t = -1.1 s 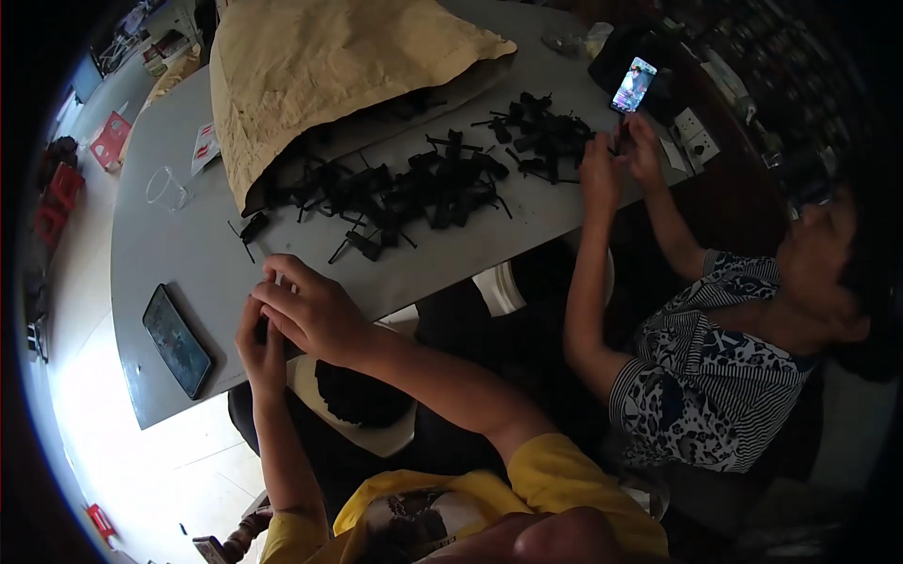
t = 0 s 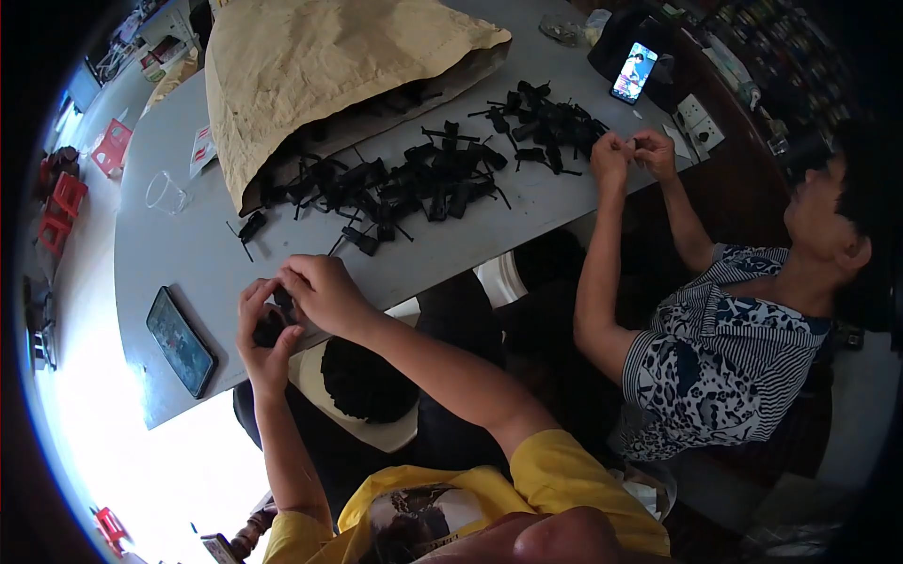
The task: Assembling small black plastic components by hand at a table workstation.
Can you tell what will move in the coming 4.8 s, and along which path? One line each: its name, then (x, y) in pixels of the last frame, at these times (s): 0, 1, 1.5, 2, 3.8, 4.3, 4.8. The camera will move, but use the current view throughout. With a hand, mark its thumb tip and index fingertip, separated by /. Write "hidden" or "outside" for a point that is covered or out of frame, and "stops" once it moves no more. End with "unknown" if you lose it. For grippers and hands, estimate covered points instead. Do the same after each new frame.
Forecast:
small black plastic component: (271, 324) (294, 374) hidden hidden hidden hidden hidden
small black plastic component: hidden hidden hidden (315, 215) (269, 283) (262, 305) (258, 306)
left hand: (302, 322)/(273, 284) (308, 368)/(310, 356) (301, 347)/(308, 336) (286, 298)/(296, 297) (271, 301)/(250, 282) (252, 332)/(252, 313) (256, 311)/(253, 301)
right hand: (278, 275)/(288, 286) (296, 255)/(296, 238) (312, 245)/(308, 229) (317, 240)/(314, 232) (263, 289)/(279, 275) (261, 300)/(263, 292) (260, 310)/(258, 300)

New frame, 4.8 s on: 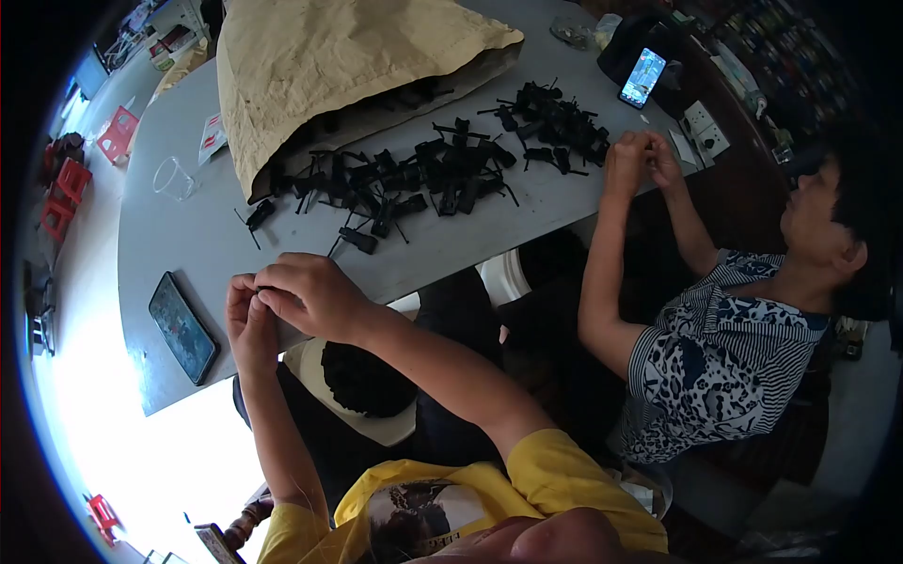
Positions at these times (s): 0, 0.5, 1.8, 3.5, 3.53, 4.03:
small black plastic component: (357, 240) (357, 240) (357, 240) hidden hidden (266, 298)
left hand: (260, 299)/(257, 289) (249, 309)/(246, 304) (251, 298)/(256, 288) (267, 275)/(265, 253) (265, 274)/(265, 255) (275, 292)/(261, 266)
right hand: (265, 297)/(263, 287) (256, 306)/(257, 300) (268, 279)/(282, 274) (281, 269)/(278, 265) (278, 273)/(274, 270) (269, 281)/(279, 275)

